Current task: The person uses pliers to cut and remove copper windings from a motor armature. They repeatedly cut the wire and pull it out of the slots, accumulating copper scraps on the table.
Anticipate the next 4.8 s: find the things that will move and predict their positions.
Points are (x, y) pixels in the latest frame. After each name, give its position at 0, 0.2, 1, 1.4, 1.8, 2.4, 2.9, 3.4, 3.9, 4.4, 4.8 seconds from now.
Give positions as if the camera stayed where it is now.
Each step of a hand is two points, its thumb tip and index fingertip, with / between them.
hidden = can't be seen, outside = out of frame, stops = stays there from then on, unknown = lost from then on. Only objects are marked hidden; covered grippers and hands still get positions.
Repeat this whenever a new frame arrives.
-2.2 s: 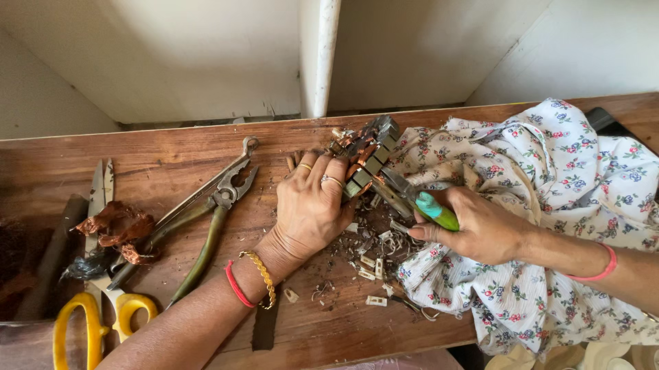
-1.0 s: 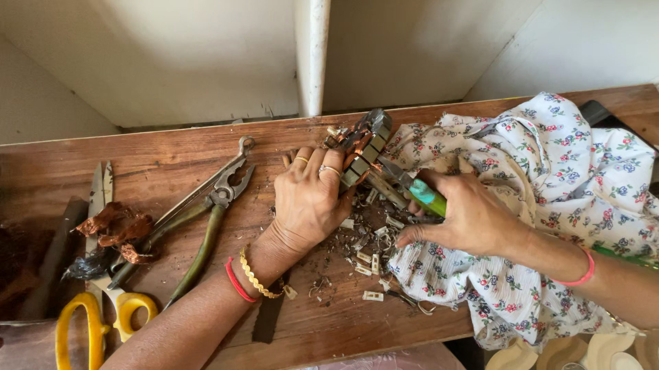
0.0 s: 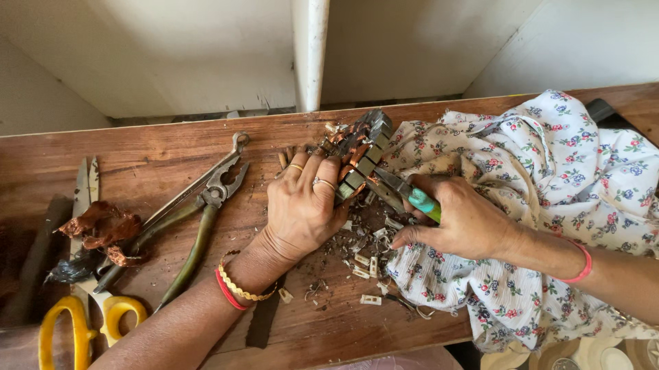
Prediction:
motor armature with copper windings and steel shaft: (361, 156) (363, 158) (350, 141) (332, 125) (332, 127) (328, 126) (329, 127) (326, 128) (333, 132) stops
green-handled cutting pliers with teal tape: (415, 196) (415, 196) (419, 187) (423, 180) (455, 132) (447, 122) (440, 119) (419, 176) (408, 177) (404, 175) (404, 173)
left hand: (343, 198)/(335, 162) (345, 200)/(337, 160) (347, 164)/(327, 131) (330, 142)/(308, 119) (330, 142)/(310, 129) (327, 141)/(306, 128) (327, 143)/(307, 127) (325, 148)/(307, 124) (330, 154)/(313, 128) (332, 156)/(314, 130) (333, 158)/(312, 136)
right hand: (394, 248)/(420, 215) (395, 247)/(423, 215) (437, 227)/(427, 189) (459, 224)/(452, 218) (431, 150)/(439, 146) (429, 130)/(442, 108) (404, 141)/(407, 140) (445, 218)/(416, 196) (434, 221)/(408, 195) (433, 212)/(420, 184) (423, 218)/(410, 178)

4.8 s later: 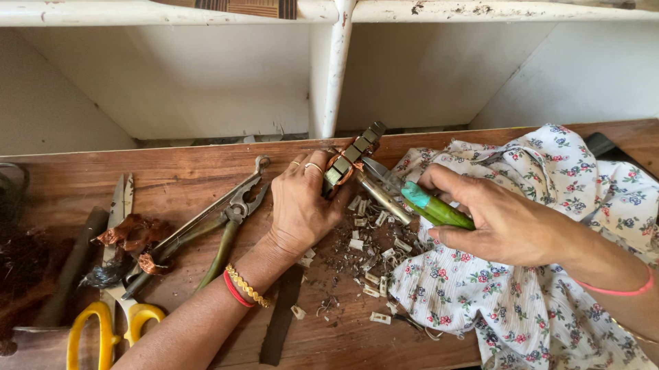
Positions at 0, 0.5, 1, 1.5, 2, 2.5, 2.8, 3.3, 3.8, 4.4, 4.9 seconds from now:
motor armature with copper windings and steel shaft: (351, 158) (357, 163) (361, 166) (367, 170) (358, 166) (360, 167) (359, 167) (351, 164) (353, 164) (359, 165) (362, 168)
green-handled cutting pliers with teal tape: (414, 195) (421, 191) (424, 196) (426, 208) (421, 203) (428, 206) (420, 211) (416, 214) (415, 210) (419, 210) (425, 213)
left hand: (348, 180)/(329, 159) (351, 189)/(332, 165) (356, 194)/(337, 169) (354, 204)/(343, 173) (352, 188)/(333, 154) (350, 191)/(337, 167) (348, 191)/(336, 169) (350, 186)/(335, 158) (350, 186)/(332, 163) (351, 193)/(337, 164) (348, 199)/(337, 167)
right hand: (431, 238)/(419, 201) (428, 224)/(432, 196) (422, 249)/(450, 222) (425, 245)/(430, 216) (428, 243)/(431, 228) (445, 242)/(453, 215) (445, 248)/(439, 234) (444, 263)/(411, 239) (441, 260)/(414, 237) (442, 260)/(423, 241) (456, 259)/(450, 255)

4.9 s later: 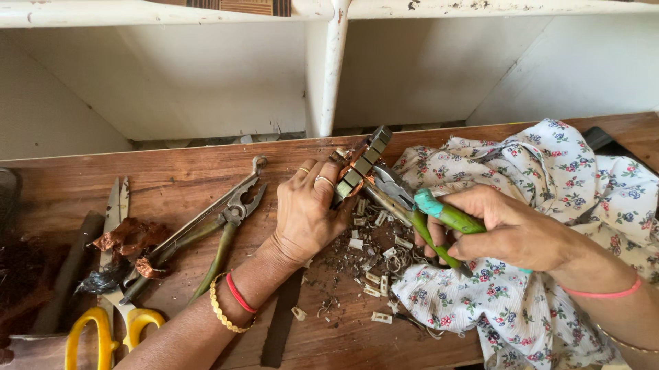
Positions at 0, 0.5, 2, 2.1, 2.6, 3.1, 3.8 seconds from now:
left hand: (348, 197)/(336, 164) (347, 192)/(339, 164) (351, 195)/(337, 168) (352, 194)/(337, 172) (357, 202)/(343, 175) (342, 203)/(340, 174) (346, 193)/(334, 157)
right hand: (457, 255)/(451, 251) (470, 243)/(459, 240) (444, 260)/(433, 249) (448, 259)/(429, 244) (417, 260)/(429, 246) (431, 257)/(431, 243) (443, 249)/(418, 198)

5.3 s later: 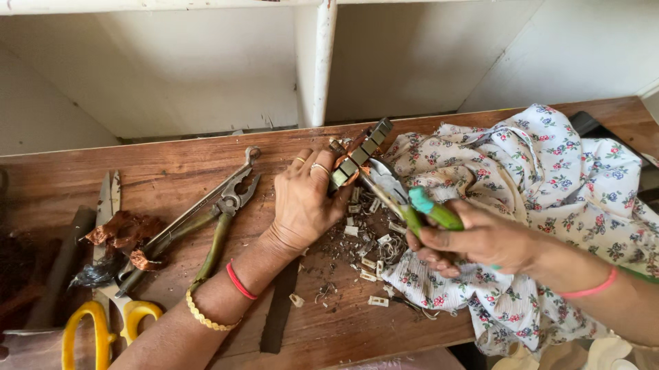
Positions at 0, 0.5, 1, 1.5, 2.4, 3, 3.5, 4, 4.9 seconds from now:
motor armature with copper windings and steel shaft: (358, 156) (339, 141) (341, 142) (334, 136) (333, 133) (333, 136) (337, 136) (340, 140) (344, 141)
green-handled cutting pliers with teal tape: (415, 206) (455, 166) (428, 147) (408, 132) (404, 127) (385, 151) (420, 172) (409, 175) (414, 173)
left hand: (347, 182)/(332, 159) (339, 162)/(320, 137) (340, 165)/(324, 136) (339, 157)/(317, 135) (338, 153)/(314, 137) (335, 154)/(319, 133) (341, 158)/(321, 141) (344, 162)/(317, 146) (340, 171)/(321, 152)
right hand: (421, 238)/(422, 252) (465, 195)/(464, 162) (464, 151)/(467, 144) (441, 126)/(446, 98) (429, 122)/(433, 89) (412, 185)/(402, 158) (456, 215)/(429, 181) (438, 213)/(426, 187) (447, 219)/(455, 199)

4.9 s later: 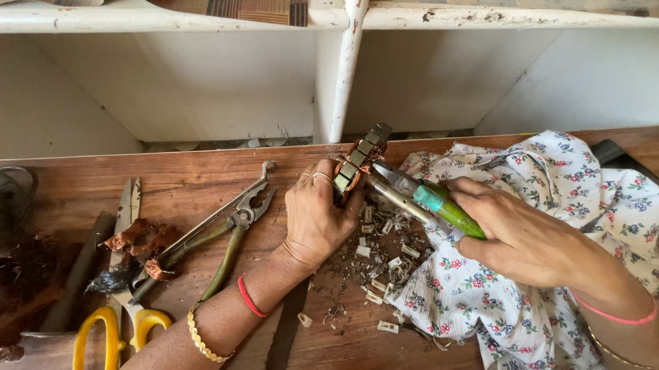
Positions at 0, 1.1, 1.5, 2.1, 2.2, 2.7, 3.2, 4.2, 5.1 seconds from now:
motor armature with copper windings and steel shaft: (359, 162) (368, 169) (368, 170) (365, 169) (364, 166) (362, 164) (366, 169) (373, 173) (364, 165)
green-handled cutting pliers with teal tape: (427, 196) (435, 205) (435, 203) (414, 192) (411, 191) (413, 189) (413, 193) (432, 204) (450, 195)
left hand: (354, 191)/(336, 172) (363, 200)/(347, 177) (363, 195)/(346, 171) (365, 192)/(343, 175) (364, 189)/(341, 171) (363, 189)/(335, 164) (365, 195)/(345, 172) (365, 198)/(351, 165) (364, 182)/(352, 162)
right hand: (460, 244)/(468, 224) (471, 258)/(464, 243) (469, 243)/(467, 241) (432, 219)/(423, 206) (425, 219)/(411, 200) (436, 221)/(417, 194) (416, 211)/(431, 192) (426, 234)/(424, 220) (473, 216)/(477, 175)

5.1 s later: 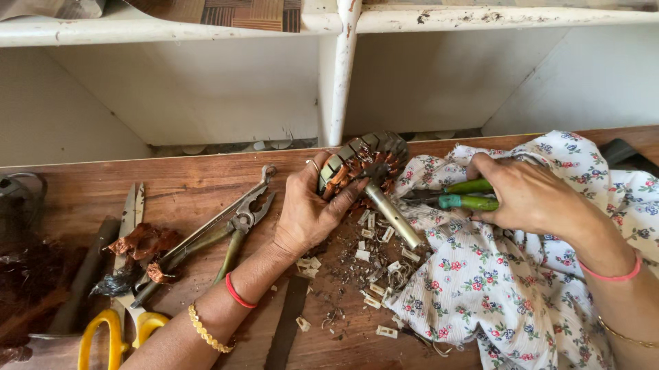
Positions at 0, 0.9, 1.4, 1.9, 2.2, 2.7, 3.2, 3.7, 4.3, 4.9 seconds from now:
motor armature with copper windings and steel shaft: (359, 166) (349, 159) (348, 157) (349, 158) (348, 159) (353, 162) (357, 163) (355, 165) (352, 167) (356, 171)
green-handled cutting pliers with teal tape: (448, 195) (414, 156) (404, 163) (404, 158) (399, 160) (398, 163) (397, 170) (404, 163) (411, 158) (420, 158)
left hand: (360, 183)/(348, 163) (356, 176)/(339, 162) (355, 175)/(336, 161) (354, 177)/(337, 166) (354, 176)/(335, 169) (360, 178)/(337, 170) (362, 183)/(338, 160) (360, 183)/(339, 166) (356, 185)/(337, 171) (362, 190)/(339, 177)
right hand: (472, 216)/(475, 175) (457, 180)/(448, 148) (441, 189)/(435, 156) (421, 188)/(432, 155) (421, 192)/(428, 155) (410, 181)/(426, 165) (410, 204)/(403, 183) (417, 195)/(427, 162) (420, 192)/(436, 153) (451, 168)/(456, 149)

